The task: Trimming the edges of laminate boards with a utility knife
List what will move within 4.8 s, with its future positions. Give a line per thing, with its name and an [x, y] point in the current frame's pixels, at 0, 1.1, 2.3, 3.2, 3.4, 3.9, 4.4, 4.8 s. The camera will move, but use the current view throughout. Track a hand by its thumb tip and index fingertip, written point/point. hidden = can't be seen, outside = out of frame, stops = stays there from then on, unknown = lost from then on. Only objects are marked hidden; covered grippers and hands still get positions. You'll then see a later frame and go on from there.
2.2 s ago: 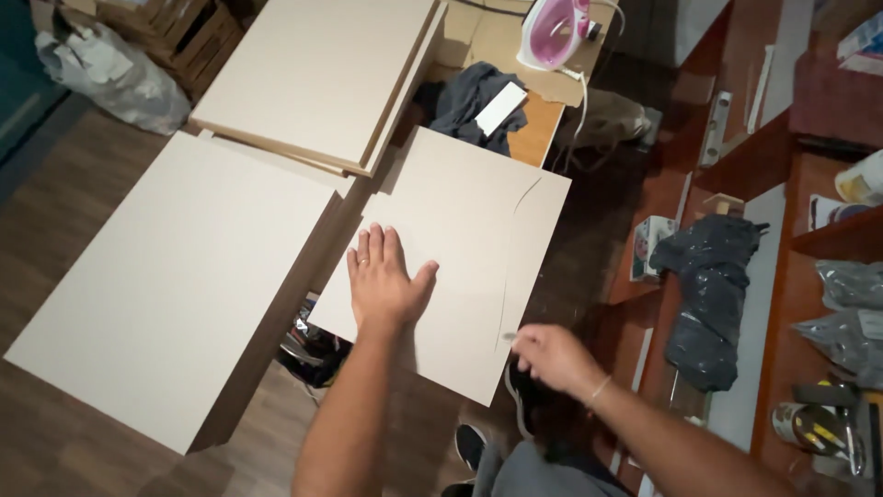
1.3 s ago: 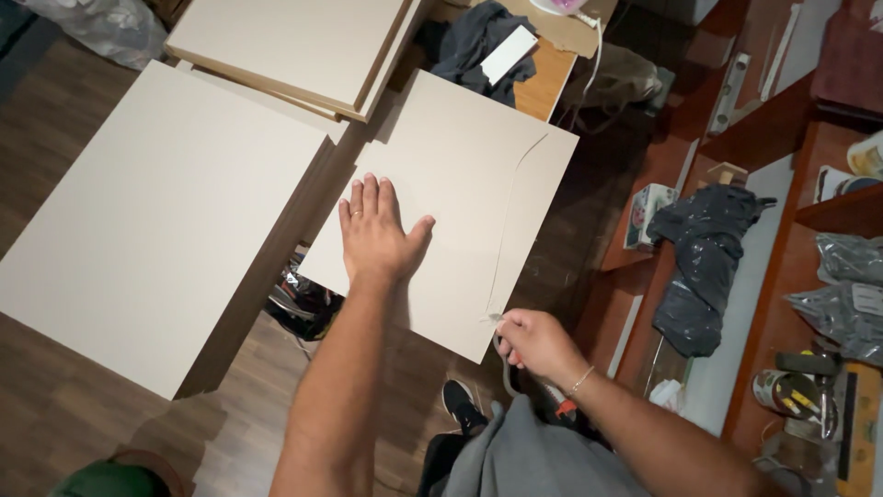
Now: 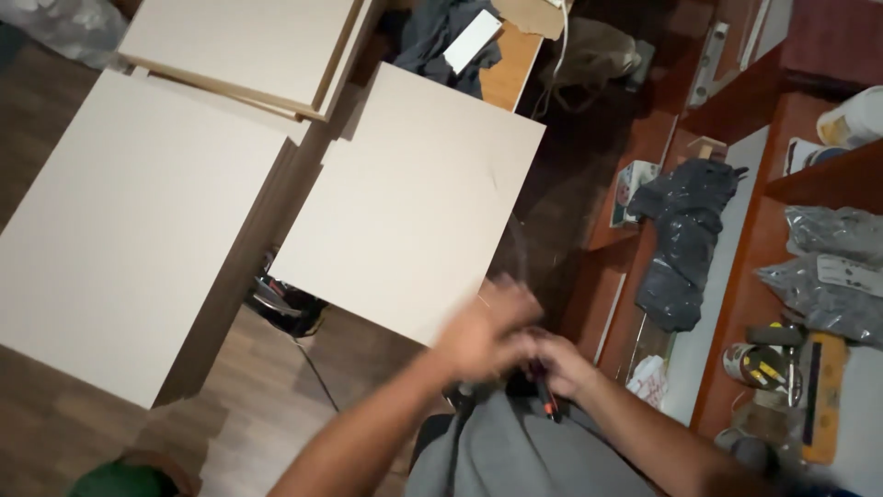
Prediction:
notched white laminate board: [411, 207] [425, 193] [411, 215] stops
black and orange utility knife: [541, 384] [583, 187] [488, 360] [475, 391] [476, 390] [458, 417] [471, 391] [478, 380]
left hand: [538, 350]/[539, 306] [392, 226]/[358, 191] [381, 227]/[355, 196] [382, 226]/[352, 192] stops
right hand: [515, 339]/[512, 340] [544, 159]/[539, 164] [470, 318]/[469, 336] [458, 352]/[462, 371] [460, 347]/[465, 367] [444, 397]/[450, 412] [457, 360]/[461, 377] [467, 352]/[453, 333]

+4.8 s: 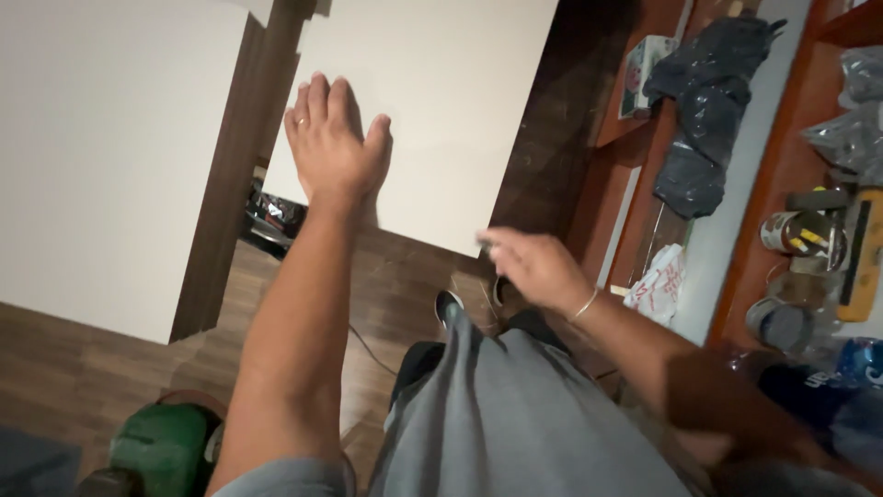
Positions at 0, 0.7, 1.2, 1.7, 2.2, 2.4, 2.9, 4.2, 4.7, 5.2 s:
notched white laminate board: [411, 99] [416, 88] [417, 103] [420, 101] [420, 115] [429, 88] [439, 47] outside [448, 14] [449, 14]
black and orange utility knife: [519, 271] [522, 190] [566, 44] outside outside stops
left hand: [382, 117]/[342, 79] [387, 127]/[340, 85] [390, 131]/[345, 94] [420, 150]/[365, 114] [458, 257]/[441, 267] [462, 258]/[453, 255] [450, 255]/[422, 249] [363, 226]/[360, 204] [399, 262]/[371, 278] [404, 284]/[352, 281]
right hand: [496, 250]/[478, 234] [528, 179]/[502, 150] [580, 28]/outside outside outside outside outside outside outside outside

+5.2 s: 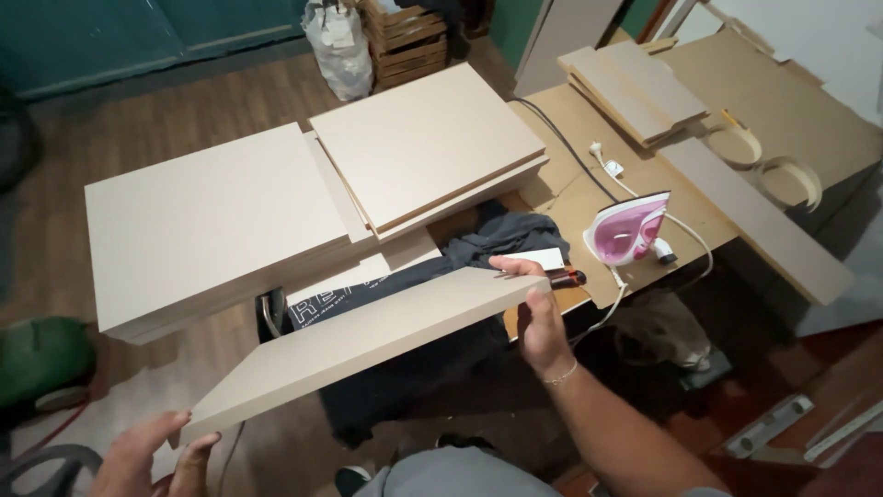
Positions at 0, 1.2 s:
notched white laminate board: [373, 338] [405, 368]
right hand: [535, 288]/[498, 268] [555, 285]/[530, 282]

